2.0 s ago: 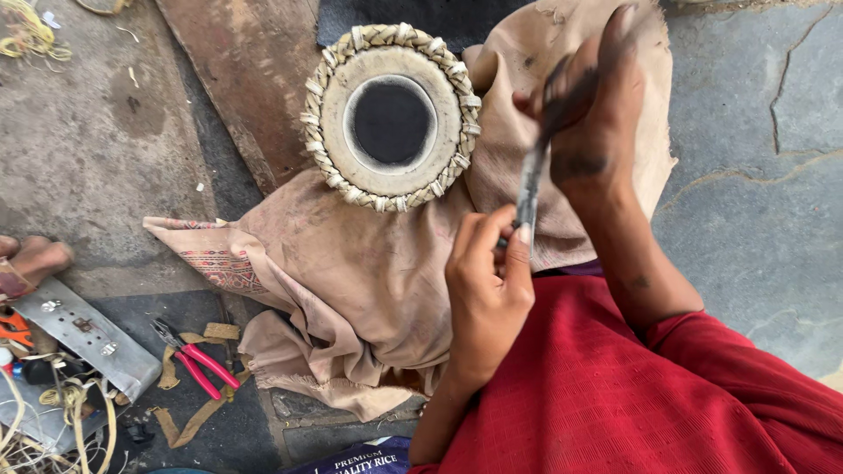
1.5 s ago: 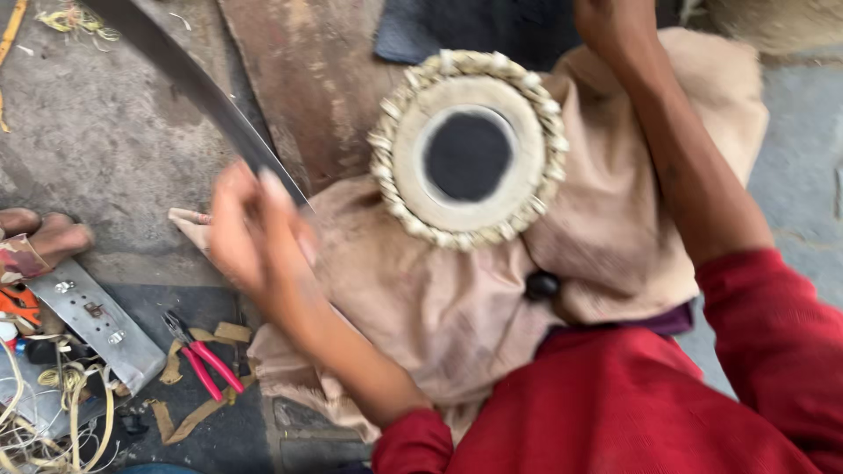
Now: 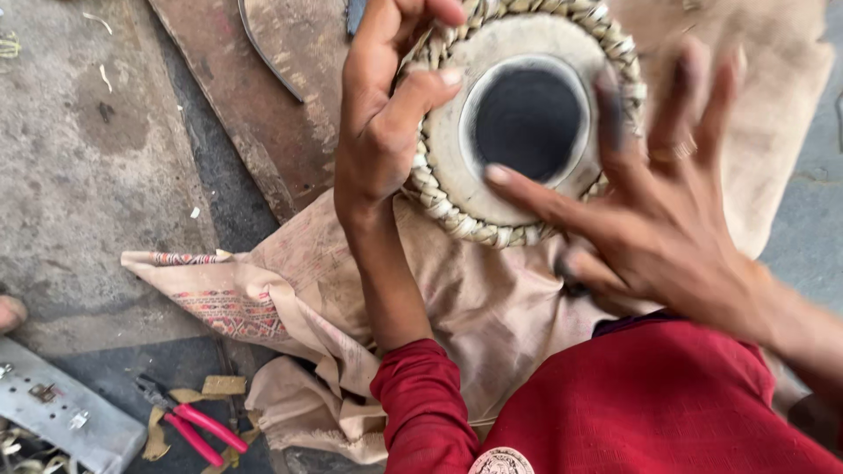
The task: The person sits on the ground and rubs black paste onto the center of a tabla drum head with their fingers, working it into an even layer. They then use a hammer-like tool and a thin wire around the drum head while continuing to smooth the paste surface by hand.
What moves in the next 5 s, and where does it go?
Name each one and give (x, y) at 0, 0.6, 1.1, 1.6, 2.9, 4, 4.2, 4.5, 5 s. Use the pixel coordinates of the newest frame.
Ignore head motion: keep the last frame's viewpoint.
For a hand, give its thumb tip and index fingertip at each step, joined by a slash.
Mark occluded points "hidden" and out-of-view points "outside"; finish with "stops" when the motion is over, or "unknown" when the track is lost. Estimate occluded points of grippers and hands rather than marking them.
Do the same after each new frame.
tabla drum: (523, 121) (518, 118) (519, 112) (517, 116) (564, 119) (561, 132) stops
left hand: (440, 79)/(442, 31) (386, 89)/(360, 38) (456, 64)/(447, 6) (446, 61)/(443, 8) (494, 64)/(474, 2) (486, 73)/(486, 37) (482, 73)/(480, 35) (477, 70)/(476, 32) (477, 64)/(478, 18)
right hand: (545, 225)/(507, 155) (636, 115)/(596, 43) (557, 220)/(540, 119) (541, 236)/(515, 147) (602, 231)/(562, 159) (566, 236)/(565, 131) (567, 219)/(553, 132) (549, 224)/(532, 139) (565, 221)/(551, 134)

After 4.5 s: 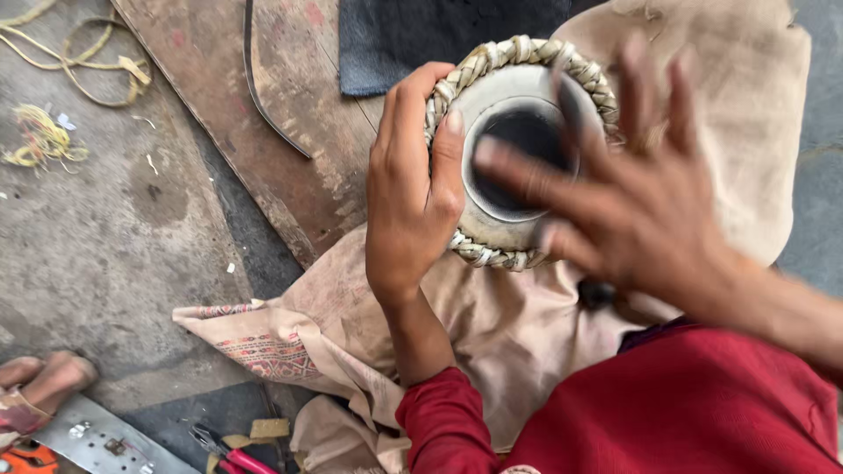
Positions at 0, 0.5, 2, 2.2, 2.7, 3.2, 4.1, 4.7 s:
left hand: (445, 111)/(440, 79) (444, 105)/(440, 67) (434, 99)/(434, 69) (426, 106)/(428, 80) (439, 102)/(437, 69) (441, 104)/(443, 78) (432, 105)/(432, 57) (421, 102)/(429, 55)
right hand: (543, 238)/(515, 161) (556, 234)/(530, 154) (595, 268)/(575, 197) (605, 307)/(602, 214) (561, 248)/(507, 169) (564, 205)/(531, 138) (559, 192)/(515, 148) (551, 197)/(503, 147)

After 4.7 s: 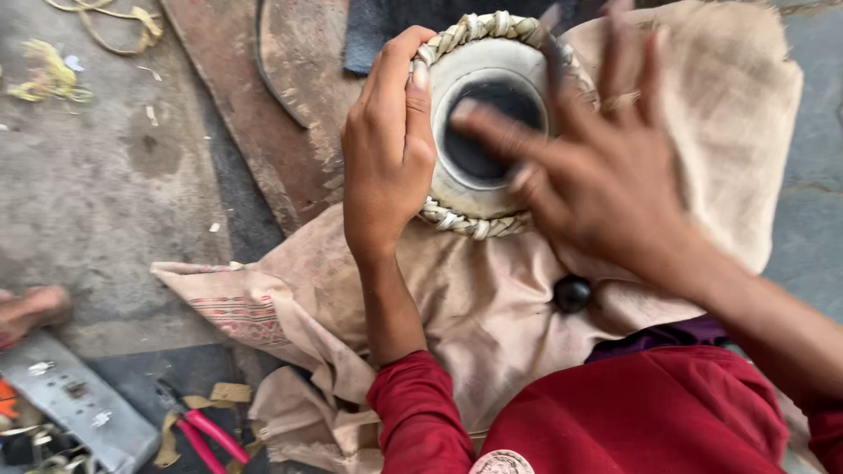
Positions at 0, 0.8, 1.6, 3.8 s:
tabla drum: (494, 126) (493, 129) (472, 125) (468, 81)
left hand: (411, 75)/(423, 31) (410, 74)/(420, 33) (398, 70)/(410, 37) (741, 135)/(791, 23)
right hand: (526, 184)/(486, 131) (511, 216)/(484, 143) (511, 179)/(488, 117) (537, 17)/(523, 14)

